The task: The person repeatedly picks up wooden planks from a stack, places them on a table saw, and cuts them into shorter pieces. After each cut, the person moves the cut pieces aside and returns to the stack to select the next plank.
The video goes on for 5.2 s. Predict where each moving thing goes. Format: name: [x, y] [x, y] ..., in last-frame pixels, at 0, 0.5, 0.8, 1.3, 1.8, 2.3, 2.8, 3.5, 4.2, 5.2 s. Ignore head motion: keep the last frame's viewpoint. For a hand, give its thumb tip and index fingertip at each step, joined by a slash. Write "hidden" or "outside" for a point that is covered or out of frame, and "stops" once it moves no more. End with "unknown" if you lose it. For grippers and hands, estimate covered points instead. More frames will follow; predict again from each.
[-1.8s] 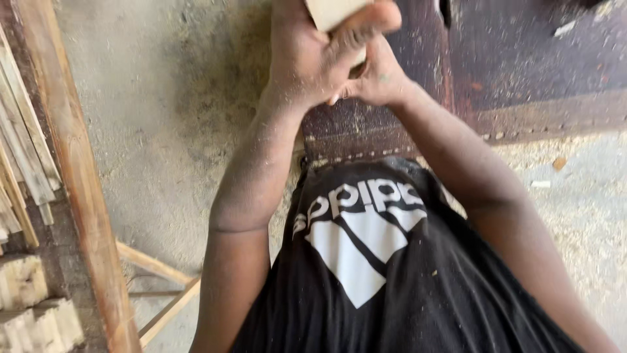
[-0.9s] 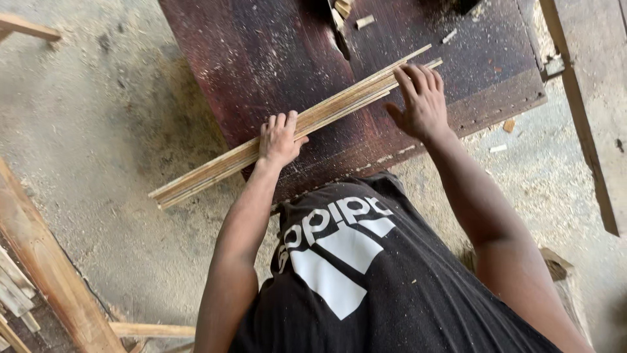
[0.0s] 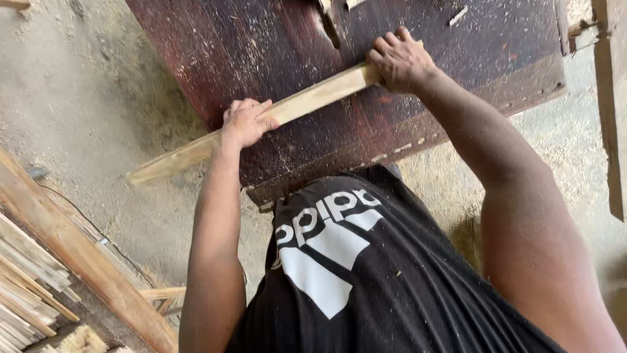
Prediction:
bundle of thin wooden slats: [274, 116] [273, 114] [265, 104] [242, 75] [236, 70] [231, 62] [226, 57] [216, 49] [197, 75] [235, 71]
left hand: [280, 121]/[270, 97] [291, 125]/[265, 90] [279, 110]/[254, 91] [261, 81]/[234, 57] [259, 74]/[230, 50] [256, 66]/[226, 43] [253, 59]/[222, 35] [249, 52]/[218, 25] [221, 51]/[192, 39] [286, 94]/[261, 79]
right hand: [376, 81]/[374, 53] [378, 71]/[380, 50] [365, 59]/[372, 40] [354, 15]/outside [351, 15]/outside [347, 2]/outside outside outside outside outside

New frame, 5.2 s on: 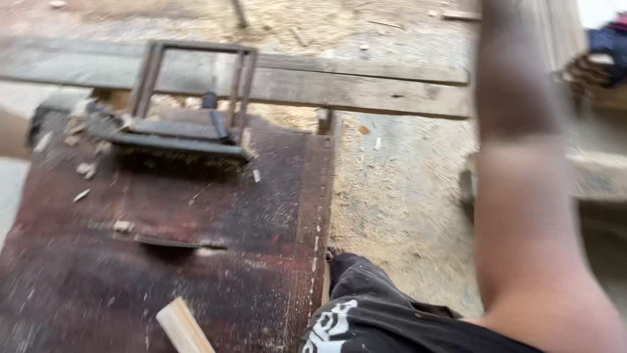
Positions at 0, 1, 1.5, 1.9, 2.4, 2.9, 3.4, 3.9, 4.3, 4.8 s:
bundle of thin wooden slats: [186, 330] outside outside outside outside outside stops
left hand: [225, 303]/[205, 315] outside outside outside outside outside outside outside outside outside
right hand: [412, 60]/[421, 47] outside outside outside outside outside outside outside outside outside

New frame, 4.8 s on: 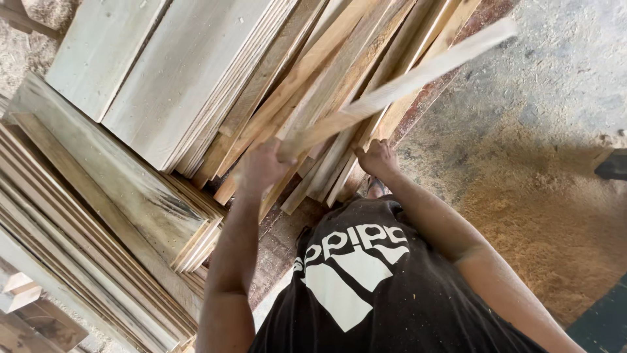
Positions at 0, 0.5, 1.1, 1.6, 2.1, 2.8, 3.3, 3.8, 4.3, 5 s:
thin wooden slat: [397, 88] [309, 61] hidden hidden hidden hidden hidden hidden hidden hidden
thin wooden slat: hidden hidden [407, 74] [286, 63] hidden hidden hidden hidden hidden hidden
bundle of thin wooden slats: hidden hidden [369, 90] [390, 103] [352, 108] [361, 101] [396, 112] [352, 119] [361, 110] [347, 121]
left hand: [295, 160]/[281, 146] [298, 136]/[285, 127] [338, 170]/[323, 151] [256, 124]/[238, 107] [310, 162]/[300, 155] [319, 215]/[306, 193] [253, 128]/[236, 111] [311, 178]/[295, 160] [284, 162]/[274, 154] [334, 197]/[321, 181]
right hand: [354, 146]/[371, 149] [325, 142]/[325, 136] [347, 146]/[329, 139] [352, 136]/[349, 142] [341, 130]/[328, 132] [345, 132]/[336, 131] [360, 145]/[356, 148] [345, 141]/[336, 143] [346, 142]/[340, 140] [344, 147]/[329, 148]

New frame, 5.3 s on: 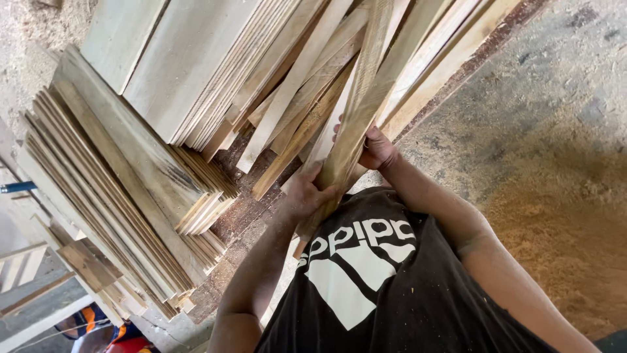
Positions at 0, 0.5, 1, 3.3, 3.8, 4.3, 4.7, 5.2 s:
bundle of thin wooden slats: [367, 108] [446, 127] [464, 114] outside outside outside outside outside
thin wooden slat: [372, 54] [304, 107] [373, 70] hidden hidden hidden hidden hidden
left hand: [339, 190]/[332, 167] [308, 157]/[293, 145] [311, 142]/[299, 137] outside outside outside outside outside
right hand: [370, 130]/[344, 119] [422, 137]/[425, 123] [418, 140]/[419, 137] unknown

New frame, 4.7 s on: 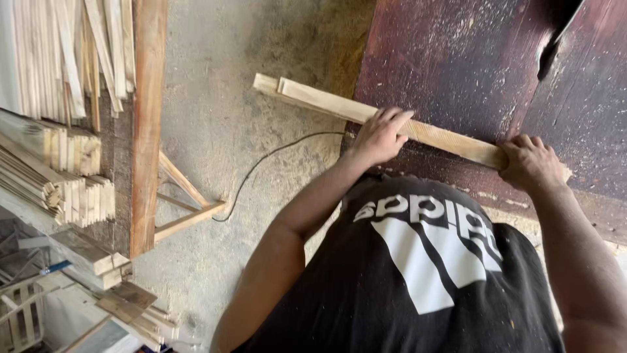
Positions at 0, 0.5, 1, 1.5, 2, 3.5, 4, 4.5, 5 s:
bundle of thin wooden slats: [407, 127] [406, 130] [401, 128] [401, 133] [399, 132] [390, 42] [392, 32] [393, 25] [398, 12]
left hand: [407, 135]/[414, 112] [391, 138]/[404, 112] [383, 135]/[395, 110] [378, 138]/[391, 112] [368, 134]/[382, 114] [350, 54]/[355, 32] [351, 44]/[356, 22] [354, 35]/[359, 13] [357, 26]/[362, 3]
right hand: [497, 169]/[496, 144] [460, 163]/[472, 138] [461, 154]/[469, 136] [447, 157]/[459, 138] [449, 147]/[454, 141] [462, 63]/[469, 45] [468, 53]/[473, 33] [469, 47]/[475, 28] [475, 32]/[482, 13]

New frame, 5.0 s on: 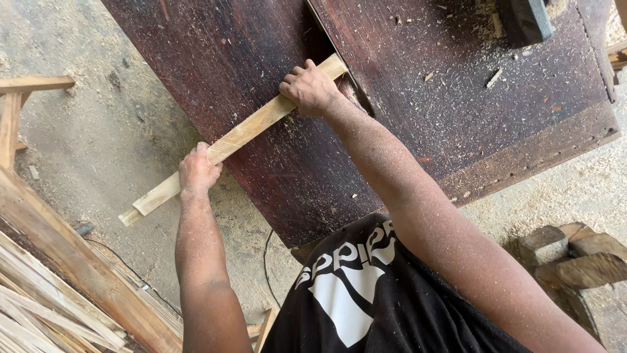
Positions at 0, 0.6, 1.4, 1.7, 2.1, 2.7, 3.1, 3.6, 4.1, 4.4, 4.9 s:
bundle of thin wooden slats: [235, 138] [190, 235] [84, 263] [113, 166] [331, 150] [319, 184] [325, 197] [315, 180] [314, 184] [290, 162] [274, 141]
left hand: [220, 165]/[207, 149] [189, 244]/[180, 226] outside [310, 311]/[229, 259] [328, 225]/[287, 209] [328, 184]/[324, 157] [342, 196]/[332, 168] [331, 178]/[322, 156] [339, 178]/[321, 159] [322, 155]/[302, 138] [306, 135]/[284, 114]
right hand: [298, 105]/[289, 91] [292, 210]/[275, 165] [299, 232]/[266, 197] [301, 218]/[271, 187] [316, 227]/[306, 218] [347, 177]/[332, 153] [354, 187]/[341, 164] [338, 182]/[335, 166] [420, 144]/[412, 103] [401, 111]/[396, 81] [385, 85]/[379, 51]

